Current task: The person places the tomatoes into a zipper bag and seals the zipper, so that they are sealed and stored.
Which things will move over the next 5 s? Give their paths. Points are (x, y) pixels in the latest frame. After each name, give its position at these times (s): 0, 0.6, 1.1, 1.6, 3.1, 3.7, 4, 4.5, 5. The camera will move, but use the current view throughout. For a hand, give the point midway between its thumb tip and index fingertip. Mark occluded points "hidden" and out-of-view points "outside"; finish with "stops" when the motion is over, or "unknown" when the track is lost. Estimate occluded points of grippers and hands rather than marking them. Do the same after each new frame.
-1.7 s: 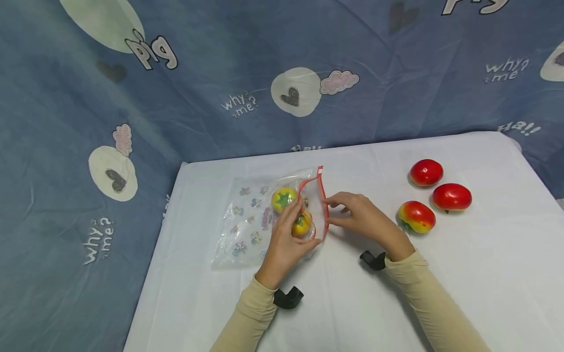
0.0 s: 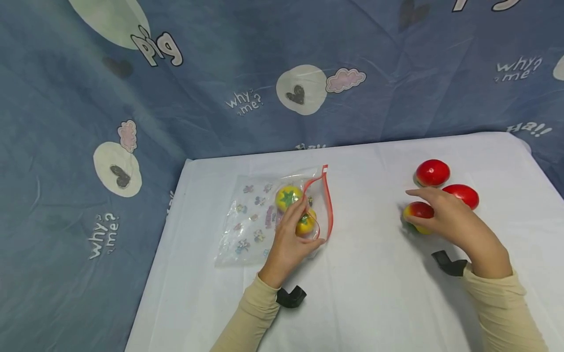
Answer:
red-yellow tomato with green stem: (420, 217) (410, 214) (394, 209) (393, 213) (381, 208) (369, 208) (359, 210) (341, 208) (329, 208)
right hand: (396, 207) (394, 208) (383, 206) (384, 212) (377, 210) (366, 209) (356, 209) (339, 209) (326, 208)

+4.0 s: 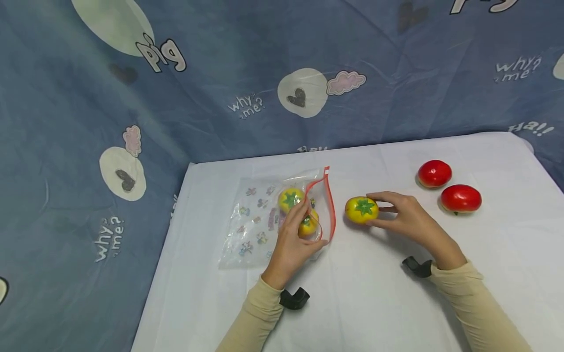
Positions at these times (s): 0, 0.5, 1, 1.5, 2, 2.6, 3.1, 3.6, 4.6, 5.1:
red-yellow tomato with green stem: (361, 210) (343, 209) (331, 209) (320, 213) (320, 214) (312, 215) (307, 213) stops
right hand: (358, 210) (341, 210) (328, 209) (316, 214) (320, 212) (312, 214) (306, 211) (302, 210) (320, 197) (344, 187)

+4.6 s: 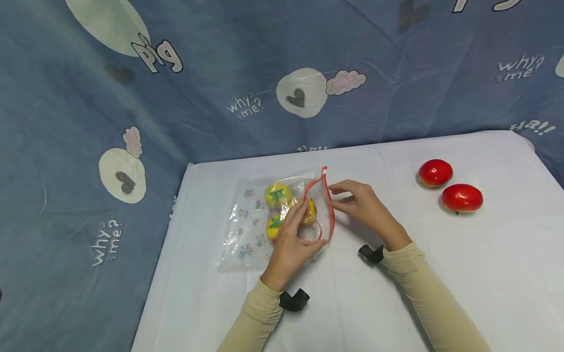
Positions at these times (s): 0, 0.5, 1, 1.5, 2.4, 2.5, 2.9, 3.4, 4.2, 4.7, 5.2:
red-yellow tomato with green stem: (435, 173) (435, 173) (435, 173) (433, 175) (431, 177) (430, 177) (425, 171) (399, 175) (398, 186) (392, 187) (388, 189)
right hand: (320, 198) (344, 188) (374, 182) (411, 172) (416, 174) (415, 175) (411, 169) (390, 176) (384, 185) (382, 186) (379, 188)

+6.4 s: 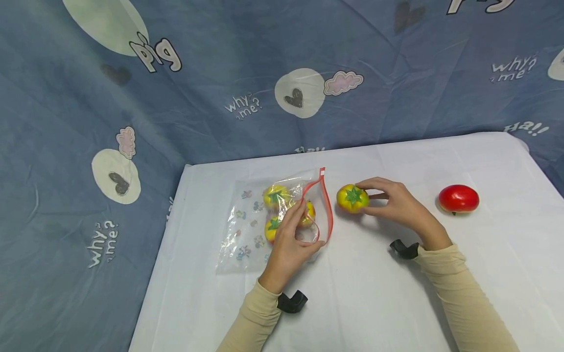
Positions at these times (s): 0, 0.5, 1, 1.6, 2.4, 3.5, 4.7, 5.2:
red-yellow tomato with green stem: (352, 198) (337, 207) (324, 213) (319, 218) (311, 220) (305, 221) stops
right hand: (349, 199) (335, 208) (321, 215) (321, 218) (311, 223) (306, 221) (312, 218) (328, 215)

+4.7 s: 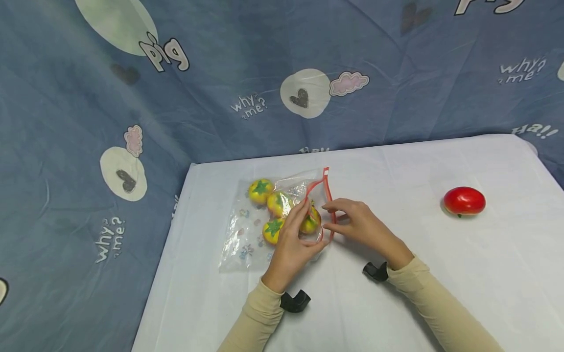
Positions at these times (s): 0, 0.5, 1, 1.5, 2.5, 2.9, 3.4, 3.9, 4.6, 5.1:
red-yellow tomato with green stem: (464, 200) (464, 200) (464, 200) (464, 200) (462, 200) (460, 200) (438, 195) (423, 193) (424, 192) (424, 198)
right hand: (316, 218) (332, 215) (358, 211) (395, 200) (441, 196) (441, 197) (425, 189) (418, 190) (418, 194) (418, 199)

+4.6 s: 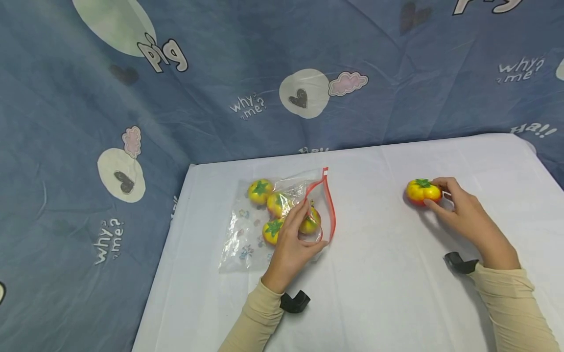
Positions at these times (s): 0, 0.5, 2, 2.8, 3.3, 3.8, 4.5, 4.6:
red-yellow tomato with green stem: (423, 192) (423, 197) (400, 202) (361, 203) (340, 202) (327, 203) (321, 205) (321, 205)
right hand: (418, 194) (418, 199) (394, 204) (356, 205) (336, 204) (321, 204) stops

